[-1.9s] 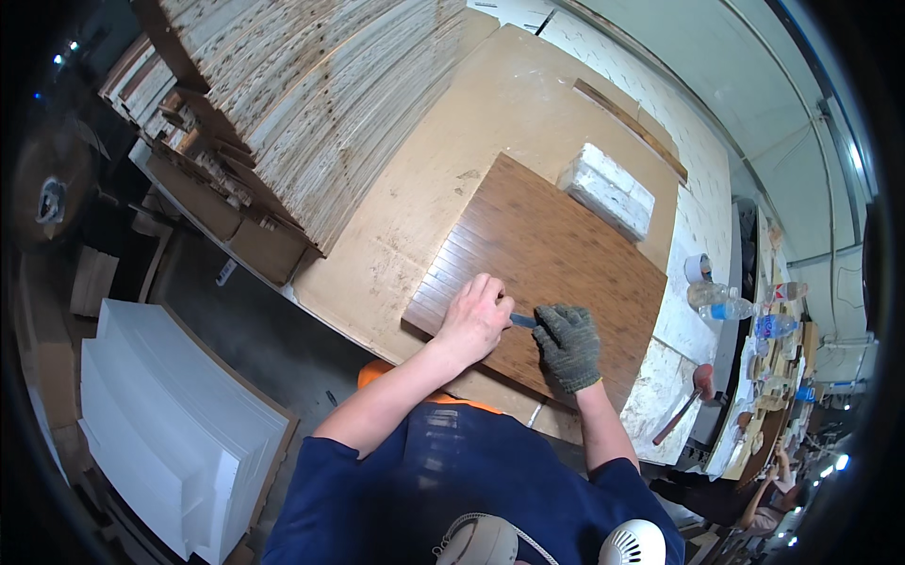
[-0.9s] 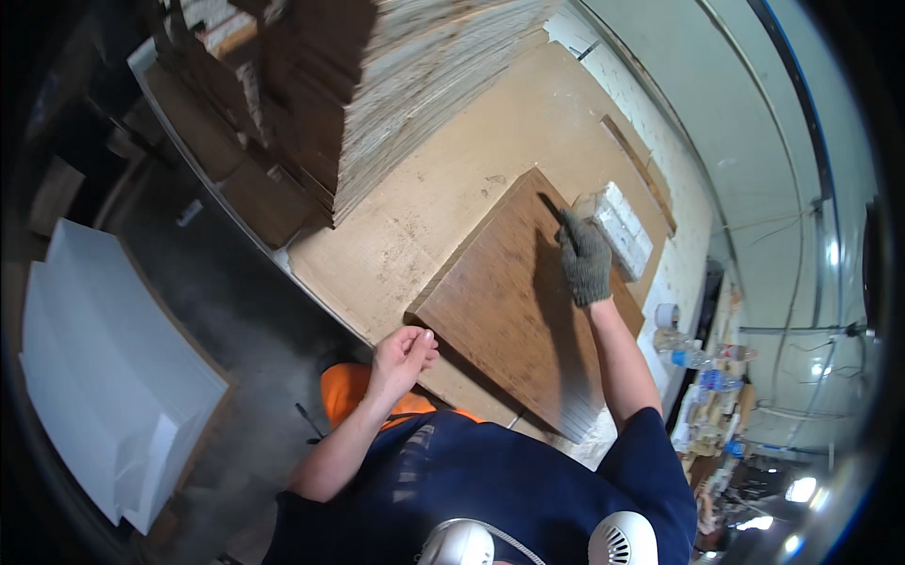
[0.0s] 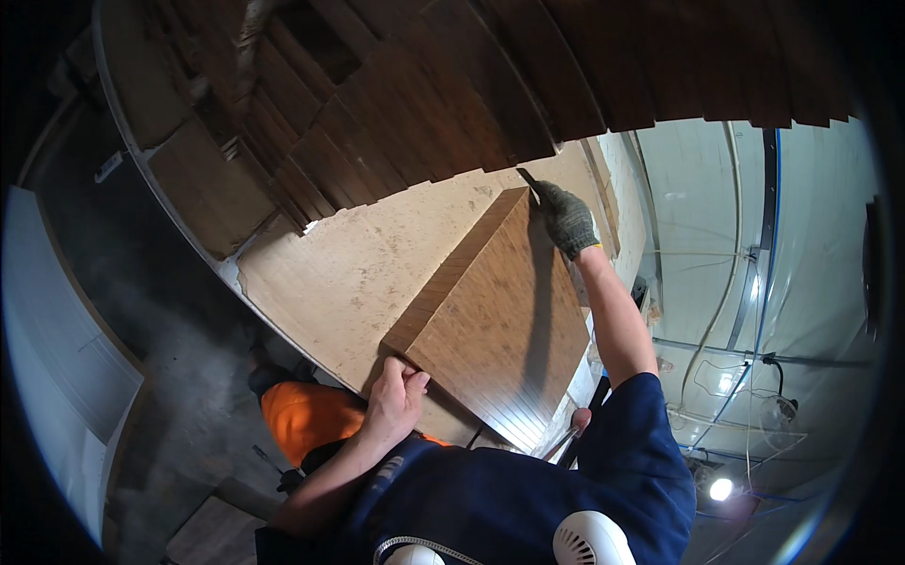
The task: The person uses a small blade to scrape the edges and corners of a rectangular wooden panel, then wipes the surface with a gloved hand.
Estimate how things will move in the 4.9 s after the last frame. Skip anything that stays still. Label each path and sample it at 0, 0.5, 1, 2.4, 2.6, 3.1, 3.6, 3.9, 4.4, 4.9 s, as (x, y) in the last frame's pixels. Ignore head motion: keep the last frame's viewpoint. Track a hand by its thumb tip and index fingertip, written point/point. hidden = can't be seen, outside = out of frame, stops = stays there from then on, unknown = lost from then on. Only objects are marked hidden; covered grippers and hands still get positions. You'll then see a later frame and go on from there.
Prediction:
small dark metal blade: (529, 179) (528, 181) (533, 184) hidden (464, 262) (422, 384) (417, 376) (477, 287) (542, 184) (537, 185)
left hand: (424, 373)/(409, 375) (424, 374)/(408, 375) (425, 374)/(409, 377) (430, 377)/(412, 376) (431, 378)/(413, 375) (434, 379)/(415, 377) (436, 375)/(420, 378) (434, 374)/(415, 375) (447, 390)/(415, 381) (447, 389)/(414, 381)
right hand: (546, 203)/(539, 187) (543, 204)/(539, 188) (540, 205)/(537, 187) (470, 329)/(451, 306) (466, 347)/(454, 325) (458, 381)/(439, 362) (435, 400)/(412, 380) (469, 333)/(449, 317) (546, 212)/(549, 193) (542, 206)/(541, 186)

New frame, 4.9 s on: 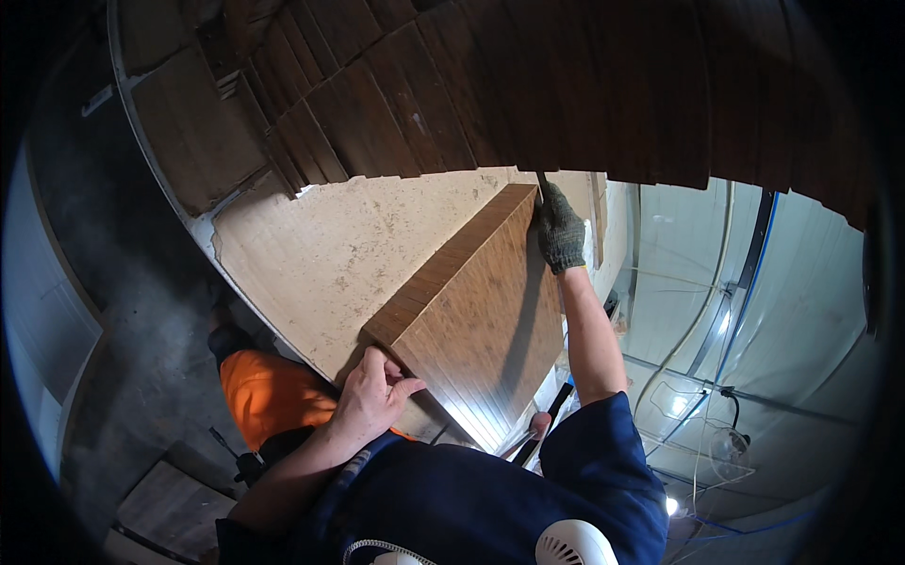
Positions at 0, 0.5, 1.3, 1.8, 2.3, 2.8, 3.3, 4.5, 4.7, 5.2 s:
small dark metal blade: (542, 182) (457, 289) hidden hidden (509, 222) hidden hidden hidden (463, 241) (452, 243)
right hand: (544, 205)/(545, 184) (491, 305)/(469, 285) (540, 193)/(541, 181) (561, 189)/(552, 176) (533, 237)/(514, 223) (540, 204)/(534, 192) (514, 247)/(499, 235) (473, 338)/(453, 308) (461, 347)/(441, 315) (455, 387)/(434, 365)

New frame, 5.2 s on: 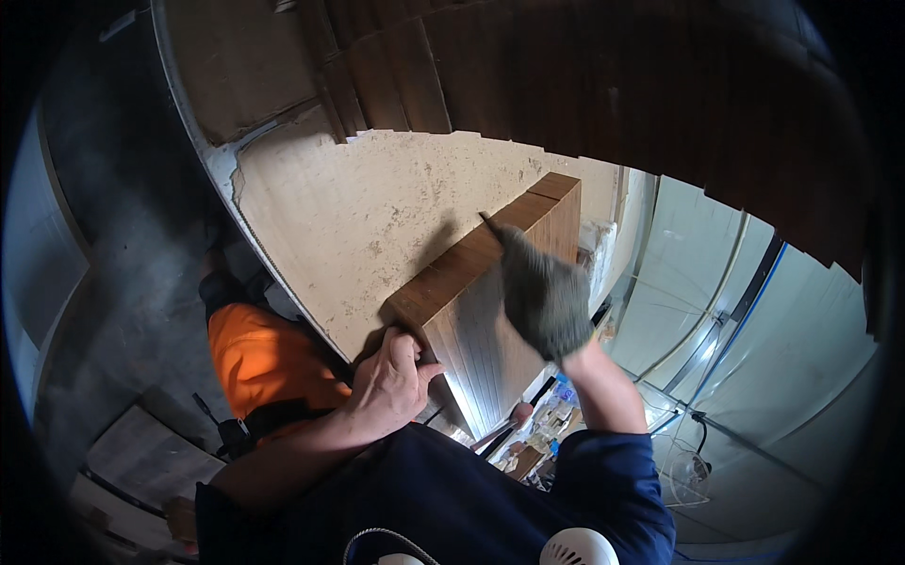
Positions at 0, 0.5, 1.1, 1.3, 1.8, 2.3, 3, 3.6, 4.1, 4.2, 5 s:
small dark metal blade: (492, 226) (492, 240) (491, 258) (513, 217) hidden hidden hidden hidden hidden hidden (511, 305)
right hand: (469, 376)/(451, 350) (500, 301)/(487, 265) (477, 356)/(461, 317) (479, 352)/(464, 307) (500, 312)/(487, 283) (486, 335)/(472, 302) (522, 309)/(510, 287) (512, 289)/(504, 277) (593, 195)/(593, 192) (590, 200)/(587, 194) (515, 342)/(516, 319)

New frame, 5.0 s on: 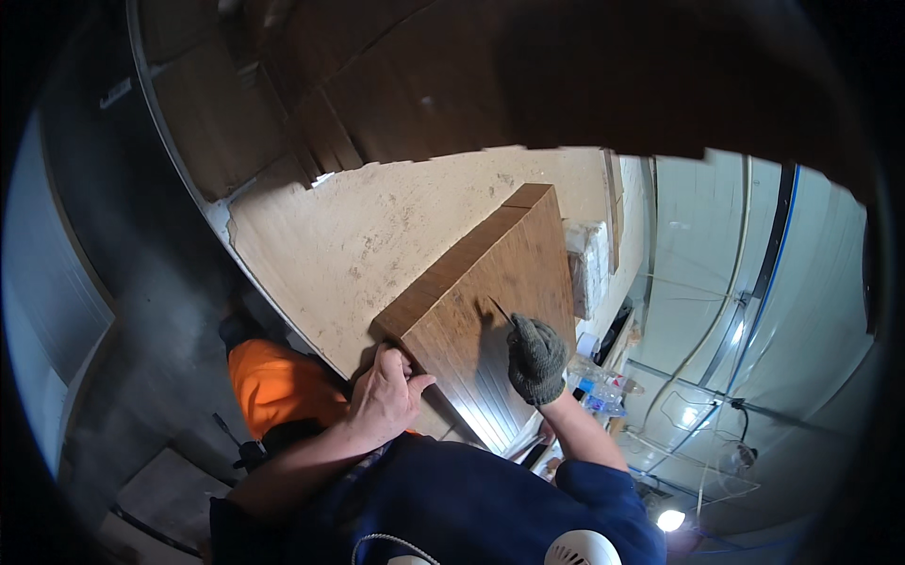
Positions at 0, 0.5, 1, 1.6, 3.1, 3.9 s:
small dark metal blade: (502, 312) (506, 355) stops
rectangular brown wooden panel: (492, 314) (492, 314) (464, 297) (463, 309) (454, 298) (467, 307)
left hand: (431, 380)/(402, 366) (402, 364)/(375, 338) (488, 221)/(483, 171) (490, 200)/(494, 177) (493, 182)/(491, 160) (494, 197)/(495, 171)
right hand: (514, 348)/(508, 325) (542, 370)/(556, 362) (527, 367)/(536, 359) stops

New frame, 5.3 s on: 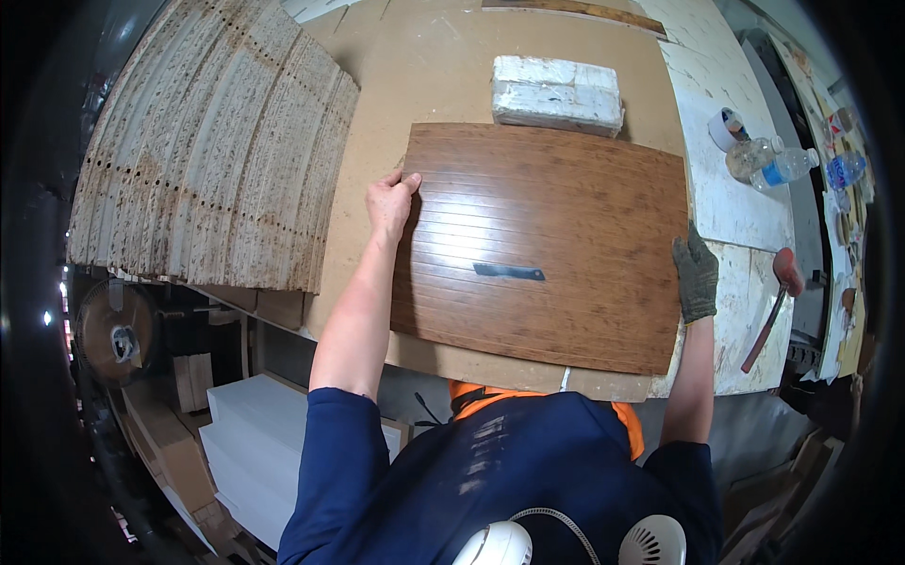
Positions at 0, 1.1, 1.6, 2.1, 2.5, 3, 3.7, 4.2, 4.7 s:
rectangular brown wooden panel: (544, 243) (536, 240) (538, 239) (536, 235) (537, 237) (532, 237) (540, 238) (549, 233) (530, 228)
left hand: (422, 174)/(408, 169) (411, 172)/(409, 158) (414, 174)/(413, 151) (413, 171)/(407, 153) (410, 170)/(407, 163) (406, 167)/(402, 162) (412, 164)/(410, 171) (388, 164)/(368, 156) (405, 332)/(378, 316)
right hand: (679, 242)/(688, 225) (662, 230)/(680, 207) (657, 229)/(678, 202) (660, 231)/(679, 200) (659, 248)/(678, 219) (670, 248)/(681, 220) (643, 332)/(675, 289) (656, 322)/(677, 285) (618, 294)/(631, 259)

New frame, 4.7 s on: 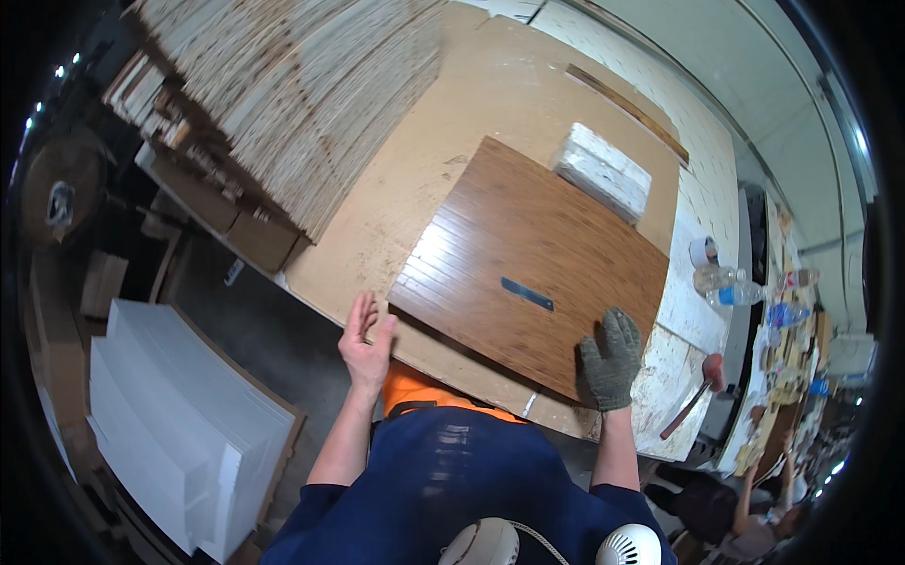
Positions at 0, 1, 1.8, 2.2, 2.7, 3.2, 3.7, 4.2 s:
left hand: (390, 317)/(363, 293) (435, 269)/(420, 235) (431, 240)/(430, 215) (429, 238)/(425, 215) (429, 236)/(427, 213) (429, 237)/(425, 214) (441, 239)/(436, 206) (519, 297)/(523, 283)
right hand: (589, 342)/(609, 317) (552, 298)/(560, 278) (638, 359)/(645, 348) (632, 358)/(645, 342) (633, 357)/(644, 340) (633, 357)/(644, 339) (639, 355)/(658, 340) (612, 337)/(629, 316)

